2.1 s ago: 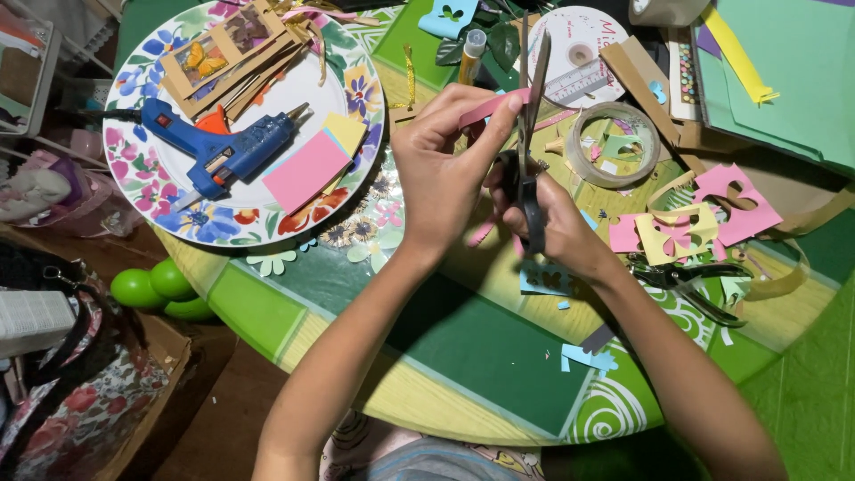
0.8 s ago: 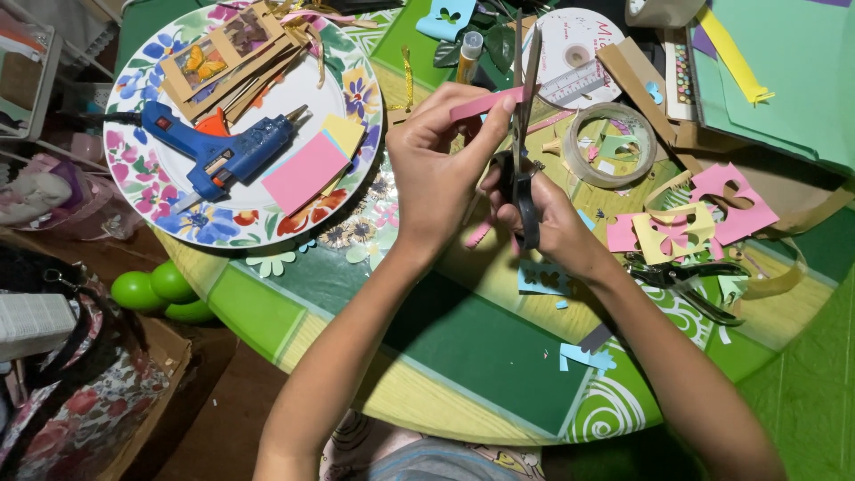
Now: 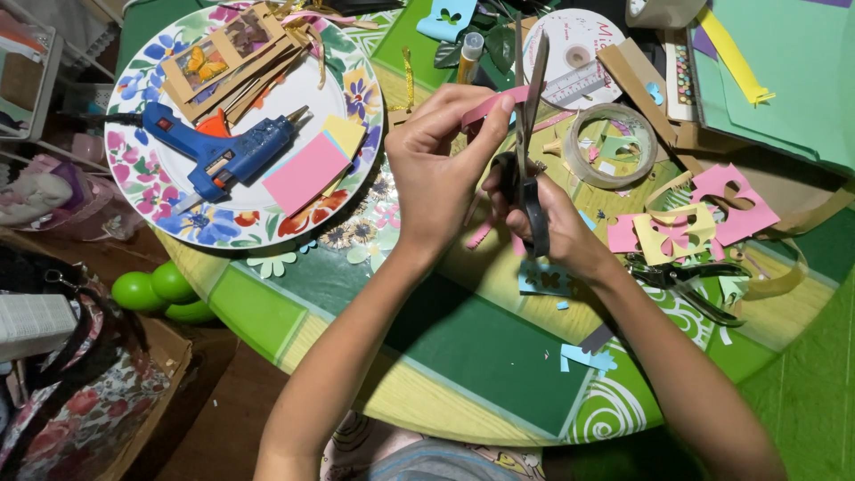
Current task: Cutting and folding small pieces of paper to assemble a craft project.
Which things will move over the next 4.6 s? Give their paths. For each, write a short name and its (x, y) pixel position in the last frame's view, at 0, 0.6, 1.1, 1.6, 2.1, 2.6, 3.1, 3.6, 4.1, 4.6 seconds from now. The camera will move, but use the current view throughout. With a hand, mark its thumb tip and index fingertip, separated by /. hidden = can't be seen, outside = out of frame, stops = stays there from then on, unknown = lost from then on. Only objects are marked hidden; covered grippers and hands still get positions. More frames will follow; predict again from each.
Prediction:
pink paper strip: (496, 104) (496, 105) (498, 104) (501, 103) (506, 101) (505, 101) (505, 102) (503, 96) (507, 94) (512, 97)
right hand: (509, 218)/(488, 186) (505, 214)/(489, 185) (509, 218)/(489, 184) (503, 212)/(487, 185) (504, 213)/(487, 185) (502, 214)/(488, 182) (504, 217)/(488, 182) (493, 204)/(486, 184) (500, 207)/(490, 184) (498, 210)/(481, 182)

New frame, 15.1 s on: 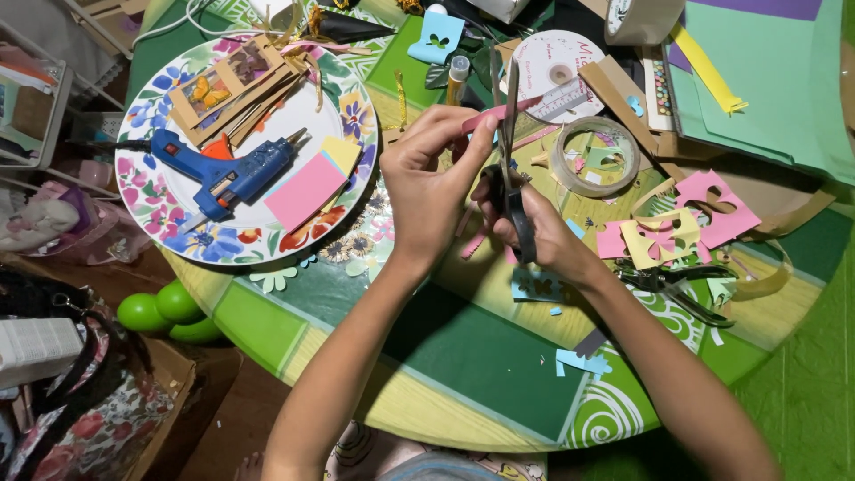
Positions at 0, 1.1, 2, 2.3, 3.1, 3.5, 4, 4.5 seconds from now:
black-handled scissors: (508, 172) (506, 169) (505, 171) (505, 172) (500, 169) (504, 178) (501, 188) (492, 196)
pink paper strip: (501, 112) (504, 111) (503, 111) (501, 109) (496, 100) (499, 94) (495, 104) (485, 104)
right hand: (489, 229)/(472, 198) (483, 222)/(475, 200) (484, 218)/(477, 197) (481, 222)/(474, 195) (476, 209)/(471, 200) (474, 228)/(472, 215) (470, 236)/(467, 226) (460, 237)/(455, 225)

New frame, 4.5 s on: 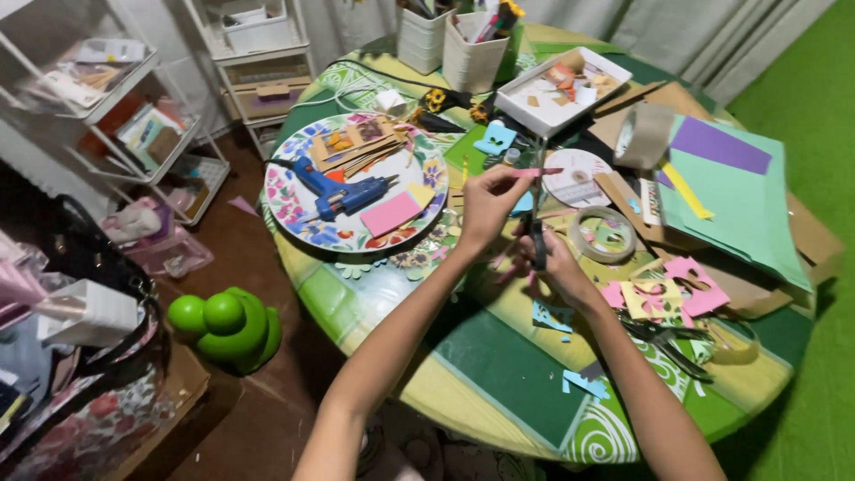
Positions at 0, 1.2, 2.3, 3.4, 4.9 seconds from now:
black-handled scissors: (537, 220) (551, 215) (629, 209) (622, 218) (621, 214)
pink paper strip: (537, 172) (538, 175) (651, 155) (656, 166) (654, 162)
left hand: (537, 178)/(535, 177) (536, 179)/(537, 184) (643, 158)/(636, 162) (644, 172)/(646, 168) (646, 171)/(649, 164)
right hand: (513, 241)/(508, 239) (528, 244)/(527, 238) (602, 228)/(599, 228) (597, 236)/(591, 236) (596, 236)/(591, 235)

